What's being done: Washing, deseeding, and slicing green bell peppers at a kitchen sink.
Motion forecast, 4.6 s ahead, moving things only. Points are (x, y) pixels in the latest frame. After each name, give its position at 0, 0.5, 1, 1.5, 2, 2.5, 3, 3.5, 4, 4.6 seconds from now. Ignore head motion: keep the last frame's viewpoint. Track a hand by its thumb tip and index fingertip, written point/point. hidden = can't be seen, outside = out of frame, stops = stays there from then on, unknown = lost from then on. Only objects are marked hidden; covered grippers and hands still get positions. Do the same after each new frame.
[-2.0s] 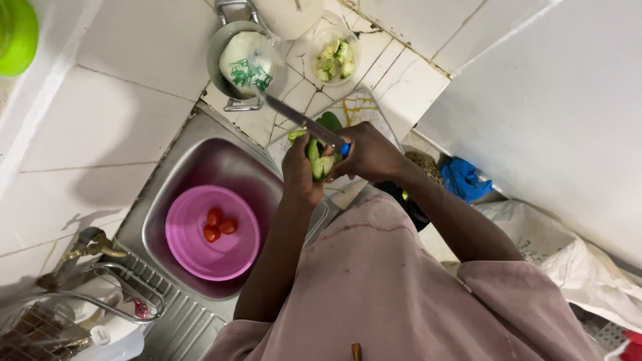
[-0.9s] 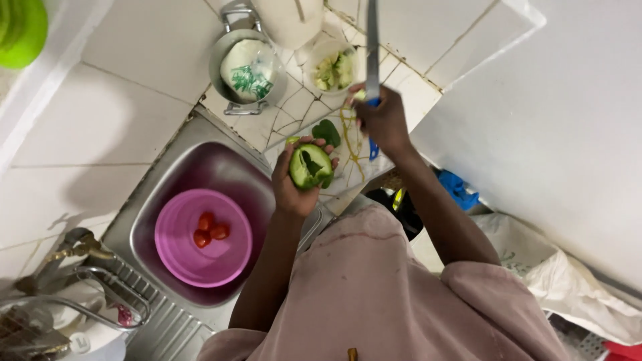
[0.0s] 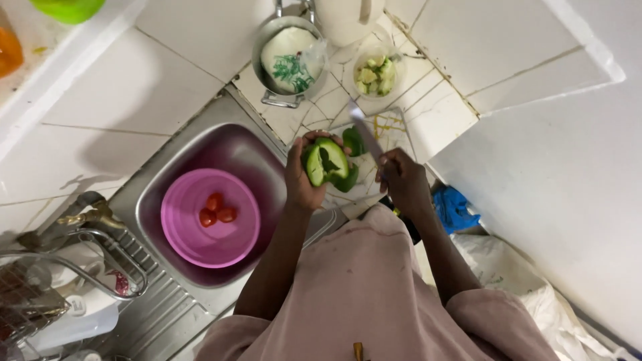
blue-handled kitchen knife: (376, 152) (421, 175) (428, 179) (415, 185) (404, 191) (403, 190) (402, 152) (394, 154) (389, 216) (410, 220)
large hollow green pepper half: (326, 161) (325, 166) (333, 172) (332, 168) (329, 160) (328, 157) (332, 153) (318, 151) (324, 157) (330, 157)
left hand: (297, 139)/(326, 134) (300, 137)/(329, 137) (324, 147)/(336, 147) (321, 144)/(334, 144) (309, 138)/(328, 135) (303, 138)/(326, 131) (309, 134)/(329, 126) (296, 137)/(311, 125) (296, 140)/(324, 135) (303, 139)/(335, 132)
right hand: (385, 161)/(378, 162) (424, 178)/(400, 171) (406, 183)/(386, 174) (405, 192)/(385, 180) (397, 183)/(384, 177) (389, 195)/(393, 193) (393, 158)/(396, 164) (393, 145)/(382, 152) (392, 206)/(364, 178) (405, 209)/(376, 184)

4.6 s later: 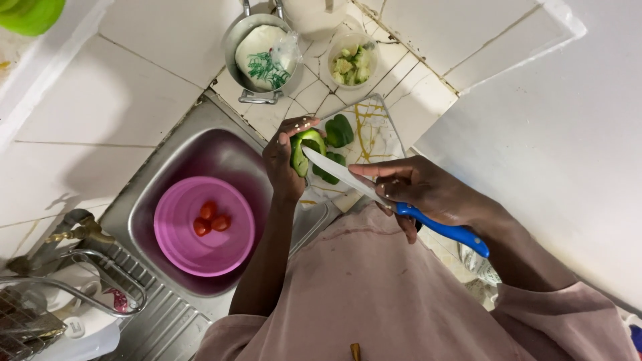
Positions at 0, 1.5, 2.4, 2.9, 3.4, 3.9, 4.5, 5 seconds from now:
blue-handled kitchen knife: (389, 203) (394, 215) (337, 189) (338, 192) (356, 180) (380, 136) (397, 127) (397, 127)
large hollow green pepper half: (307, 150) (323, 150) (321, 148) (322, 158) (314, 150) (316, 155) (320, 152) (324, 150)
left hand: (277, 134)/(310, 125) (304, 132)/(330, 137) (295, 125)/(320, 130) (316, 132)/(328, 134) (298, 126)/(318, 121) (303, 144)/(311, 126) (292, 140)/(318, 126) (314, 140)/(323, 130)
right hand: (384, 192)/(353, 171) (390, 196)/(357, 182) (380, 228)/(343, 193) (380, 219)/(343, 198) (400, 207)/(361, 181) (378, 151)/(383, 128) (316, 161)/(323, 143) (314, 160)/(321, 154)

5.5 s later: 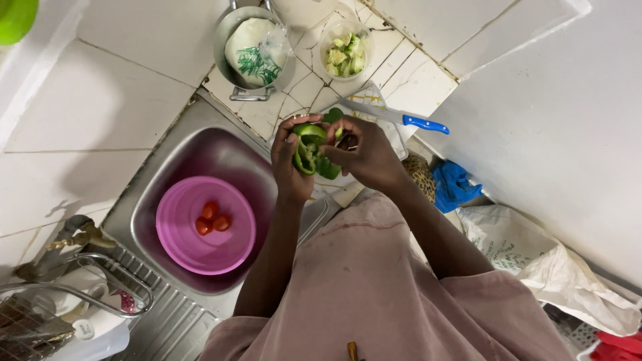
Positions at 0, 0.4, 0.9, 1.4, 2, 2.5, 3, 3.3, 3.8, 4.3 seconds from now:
large hollow green pepper half: (311, 147) (311, 141) (319, 136) (327, 144) (320, 146) (303, 142) (303, 131) (308, 129) (311, 131) (299, 145)
left hand: (288, 135)/(301, 120) (303, 132)/(311, 119) (312, 133)/(322, 123) (313, 132)/(330, 130) (295, 122)/(315, 116) (268, 122)/(298, 110) (281, 117)/(302, 108) (294, 115)/(308, 105) (293, 118)/(306, 110) (272, 126)/(292, 116)
right hand: (320, 148)/(324, 141) (317, 162)/(321, 149) (324, 166)/(324, 156) (334, 173)/(331, 166) (343, 113)/(333, 111) (330, 58)/(332, 58) (299, 138)/(301, 134) (302, 137)/(302, 133) (303, 132)/(302, 130) (306, 149)/(306, 144)

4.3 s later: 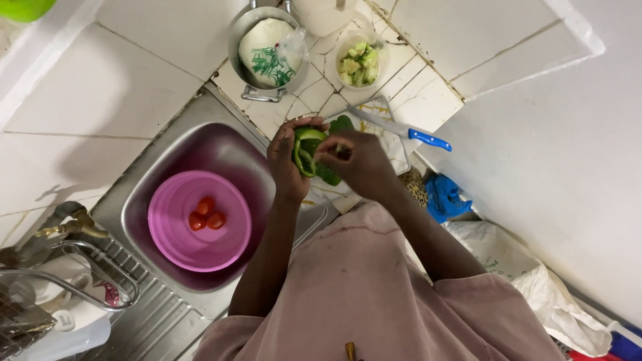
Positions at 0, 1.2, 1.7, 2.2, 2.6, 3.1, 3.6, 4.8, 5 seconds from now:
large hollow green pepper half: (310, 150) (312, 150) (310, 155) (309, 149) (313, 153) (383, 163) (374, 160) (373, 157) (354, 161)
small hollow green pepper piece: (315, 138) (315, 138) (315, 138) (315, 138) (315, 138) (315, 138) (316, 149) (307, 160) (318, 160)
left hand: (285, 129)/(306, 120) (292, 128)/(307, 127) (287, 134)/(305, 130) (281, 133)/(301, 119) (292, 139)/(301, 124) (322, 160)/(318, 144) (324, 156)/(313, 129) (310, 163)/(299, 150) (316, 154)/(308, 146)
right hand: (318, 155)/(319, 150) (314, 153)/(317, 152) (367, 66)/(377, 84) (344, 85)/(346, 83) (354, 123)/(352, 117) (372, 178)/(397, 145) (362, 175)/(396, 138) (383, 155)/(381, 138) (364, 158)/(364, 142)

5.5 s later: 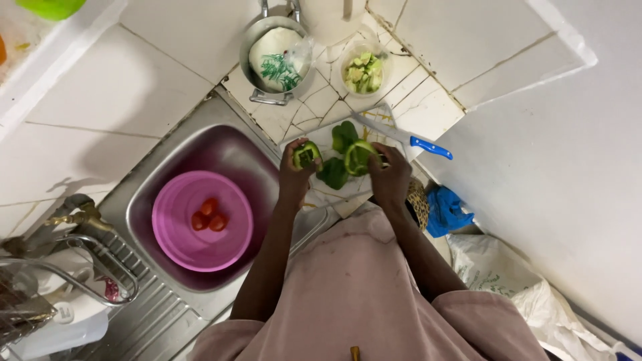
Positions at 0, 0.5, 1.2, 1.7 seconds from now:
small hollow green pepper piece: (306, 155) (321, 146) (314, 144) (314, 144)
left hand: (319, 159)/(304, 139) (329, 153)/(319, 133) (335, 150)/(323, 128) (329, 153)/(313, 127)
right hand: (373, 153)/(373, 142) (375, 143)/(373, 138) (386, 153)/(390, 140) (415, 156)/(414, 145)

